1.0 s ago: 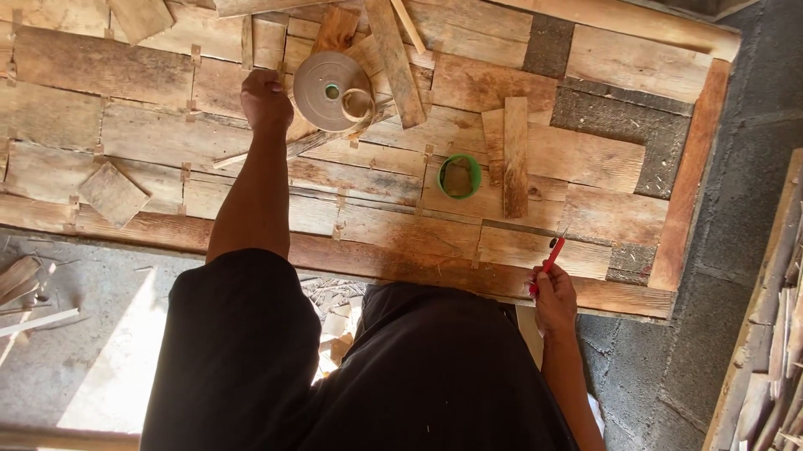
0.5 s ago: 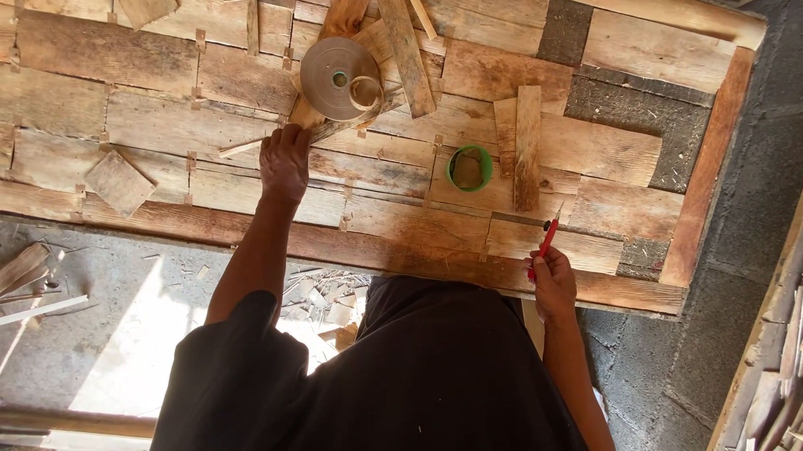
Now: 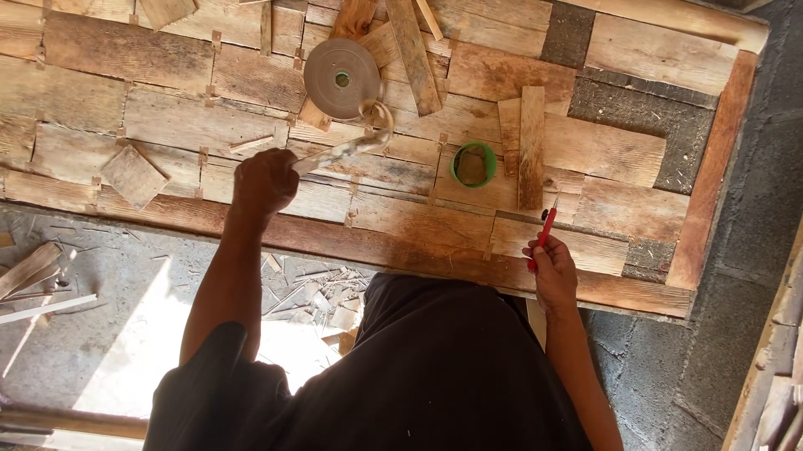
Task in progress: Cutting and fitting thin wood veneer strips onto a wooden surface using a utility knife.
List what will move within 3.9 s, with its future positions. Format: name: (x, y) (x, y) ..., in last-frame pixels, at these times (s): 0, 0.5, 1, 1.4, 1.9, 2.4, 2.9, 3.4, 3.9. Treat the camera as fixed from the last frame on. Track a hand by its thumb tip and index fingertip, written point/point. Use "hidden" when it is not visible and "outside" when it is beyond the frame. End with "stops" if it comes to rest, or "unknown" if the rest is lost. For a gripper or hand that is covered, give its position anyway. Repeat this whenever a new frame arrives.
red utility knife: (543, 234) (573, 223) (656, 260) (648, 268) (638, 250) (644, 259) (580, 242) (590, 269) (592, 272)
narrow mottled veneer strip: (341, 150) (346, 148) (558, 246) (551, 245) (533, 229) (545, 207) (499, 168) (390, 79) (312, 49)
left hand: (289, 167)/(297, 164) (293, 181)/(291, 185) (519, 262)/(540, 252) (531, 291)/(541, 273) (516, 292)/(530, 254) (542, 261)/(537, 247) (537, 221)/(531, 208) (422, 109)/(419, 99) (313, 62)/(311, 59)
right hand: (537, 248)/(538, 238) (562, 237)/(563, 236) (629, 263)/(625, 258) (618, 266)/(624, 265) (614, 255)/(616, 249) (613, 257)/(619, 251) (554, 251)/(558, 246) (570, 272)/(569, 267) (571, 277)/(570, 273)

